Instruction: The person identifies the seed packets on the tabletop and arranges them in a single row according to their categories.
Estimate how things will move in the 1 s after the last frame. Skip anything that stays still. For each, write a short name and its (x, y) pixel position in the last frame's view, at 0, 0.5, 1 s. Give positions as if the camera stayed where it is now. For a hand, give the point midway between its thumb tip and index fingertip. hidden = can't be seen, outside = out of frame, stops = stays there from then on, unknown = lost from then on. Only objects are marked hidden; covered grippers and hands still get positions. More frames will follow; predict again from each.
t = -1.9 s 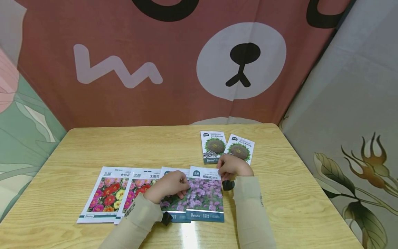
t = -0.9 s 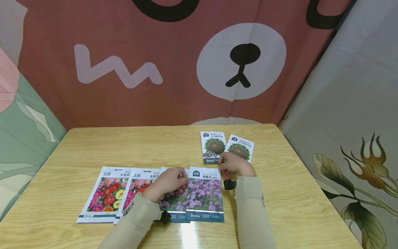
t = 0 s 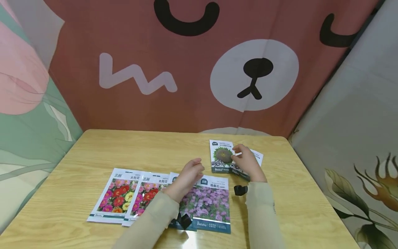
right hand: (234, 153) (232, 143) (230, 143)

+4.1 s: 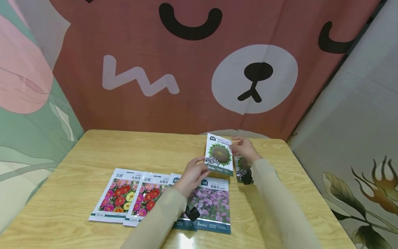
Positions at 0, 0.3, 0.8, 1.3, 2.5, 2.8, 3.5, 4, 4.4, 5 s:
sunflower seed packet: hidden (222, 158) (229, 171) (236, 180) (244, 207) (243, 206) (242, 207) stops

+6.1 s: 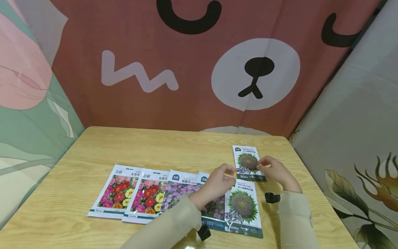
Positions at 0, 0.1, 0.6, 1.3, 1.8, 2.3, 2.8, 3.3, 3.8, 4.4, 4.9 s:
sunflower seed packet: (248, 163) (248, 163) (248, 163) (247, 162) (247, 164) (250, 165) (254, 172) (258, 181) (263, 190) (269, 205) (271, 210)
left hand: (237, 176) (237, 170) (230, 165) (236, 169) (235, 169) (238, 171) (242, 179) (244, 187) (250, 196) (255, 204) (256, 206)
right hand: (260, 165) (260, 165) (263, 164) (262, 166) (263, 167) (264, 169) (270, 165) (274, 166) (275, 173) (281, 181) (279, 185)

